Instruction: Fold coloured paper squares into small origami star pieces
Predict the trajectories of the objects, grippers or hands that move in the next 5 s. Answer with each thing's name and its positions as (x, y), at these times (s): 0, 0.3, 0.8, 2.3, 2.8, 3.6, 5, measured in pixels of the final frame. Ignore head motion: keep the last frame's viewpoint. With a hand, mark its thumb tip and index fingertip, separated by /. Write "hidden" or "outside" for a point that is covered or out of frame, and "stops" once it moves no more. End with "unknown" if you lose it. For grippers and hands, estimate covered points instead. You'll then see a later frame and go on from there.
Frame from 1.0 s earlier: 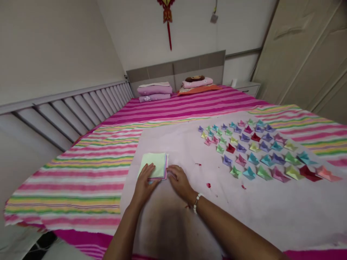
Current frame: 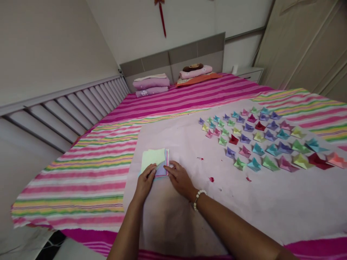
light green paper square: (153, 159) (140, 158) (156, 180) (209, 207) (198, 198) (200, 208) (218, 216)
left hand: (157, 170)/(157, 166) (138, 163)/(139, 167) (145, 175)/(148, 168) (202, 209)/(192, 189) (193, 193)/(196, 193) (196, 201)/(195, 189) (205, 208)/(193, 201)
right hand: (170, 174)/(163, 166) (171, 174)/(164, 166) (184, 167)/(177, 169) (211, 186)/(212, 196) (205, 199)/(201, 194) (211, 213)/(203, 212) (213, 206)/(207, 196)

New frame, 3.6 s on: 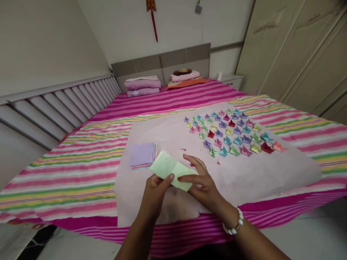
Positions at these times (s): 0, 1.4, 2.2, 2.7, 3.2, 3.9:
light green paper square: (173, 172) (184, 175) (189, 185) (188, 186) (183, 184) (185, 188)
left hand: (173, 173)/(175, 168) (180, 178)/(172, 175) (183, 180)/(183, 180) (182, 179)/(180, 185) (178, 176)/(183, 186) (181, 179)/(180, 192)
right hand: (184, 182)/(178, 180) (184, 174)/(182, 170) (182, 175)/(184, 165) (188, 166)/(190, 173) (184, 175)/(183, 174) (187, 173)/(184, 165)

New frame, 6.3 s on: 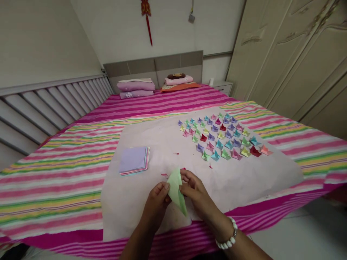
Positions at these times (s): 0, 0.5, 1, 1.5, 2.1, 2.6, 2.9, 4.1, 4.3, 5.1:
light green paper square: (177, 190) (178, 191) (175, 189) (172, 187) (175, 191) (176, 190) (175, 191) (174, 186) (172, 187) (175, 180)
left hand: (171, 184)/(170, 193) (173, 183)/(172, 178) (175, 192)/(171, 175) (174, 189)/(173, 179) (174, 188)/(176, 179) (174, 189)/(177, 181) (171, 190)/(174, 179) (173, 185)/(173, 185) (172, 182)/(172, 187) (171, 193)/(169, 187)
right hand: (176, 187)/(176, 177) (178, 184)/(177, 186) (180, 188)/(170, 178) (179, 188)/(169, 182) (182, 184)/(175, 181) (179, 186)/(176, 184) (177, 187)/(176, 183) (172, 195)/(172, 197) (170, 197)/(172, 203) (174, 192)/(176, 199)

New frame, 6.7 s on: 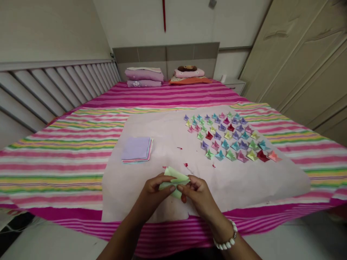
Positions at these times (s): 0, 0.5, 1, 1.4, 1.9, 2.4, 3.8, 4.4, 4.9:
left hand: (176, 187)/(179, 182) (176, 188)/(178, 183) (176, 186)/(181, 180) (172, 192)/(182, 187) (173, 185)/(174, 181) (175, 186)/(177, 180) (181, 188)/(181, 191) (172, 181)/(170, 191) (173, 180)/(171, 190)
right hand: (177, 186)/(179, 187) (180, 186)/(178, 190) (184, 180)/(182, 184) (188, 179)/(183, 182) (182, 182)/(186, 184) (182, 183)/(183, 169) (180, 182)/(182, 182) (182, 178)/(183, 187) (182, 180)/(182, 184)

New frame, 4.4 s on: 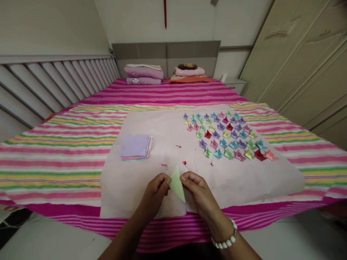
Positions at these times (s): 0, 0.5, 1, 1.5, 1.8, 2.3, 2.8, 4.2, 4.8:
light green paper square: (177, 184) (178, 181) (180, 181) (177, 178) (175, 175) (174, 179) (177, 182) (168, 184) (166, 182)
left hand: (170, 178)/(169, 189) (172, 178)/(170, 188) (173, 177)/(167, 167) (177, 185)/(170, 168) (173, 180)/(170, 167) (171, 178)/(175, 169) (172, 180)/(177, 170) (171, 186)/(173, 170) (174, 181)/(173, 173)
right hand: (181, 176)/(182, 185) (181, 177)/(181, 182) (180, 176)/(183, 180) (181, 175)/(181, 179) (178, 178)/(176, 180) (181, 178)/(174, 177) (180, 179)/(176, 175) (180, 186)/(170, 173) (172, 187)/(168, 182)

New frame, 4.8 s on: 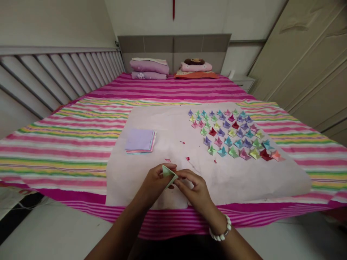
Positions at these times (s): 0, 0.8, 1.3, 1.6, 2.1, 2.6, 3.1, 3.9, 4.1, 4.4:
light green paper square: (169, 176) (177, 165) (173, 169) (175, 172) (176, 170) (179, 164) (181, 164) (183, 165) (185, 167) (182, 168)
left hand: (177, 174)/(176, 167) (176, 168)/(169, 161) (176, 171)/(173, 170) (175, 168)/(176, 173) (176, 172)/(176, 175) (177, 168)/(169, 163) (180, 168)/(176, 166) (182, 168)/(182, 167) (182, 169)/(182, 164) (179, 172)/(181, 163)
right hand: (176, 180)/(172, 175) (182, 171)/(181, 175) (174, 179)/(174, 183) (172, 181)/(175, 187) (175, 179)/(176, 183) (182, 173)/(186, 174) (182, 169)/(183, 160) (188, 169)/(185, 167) (184, 170)/(186, 166) (184, 171)/(184, 164)

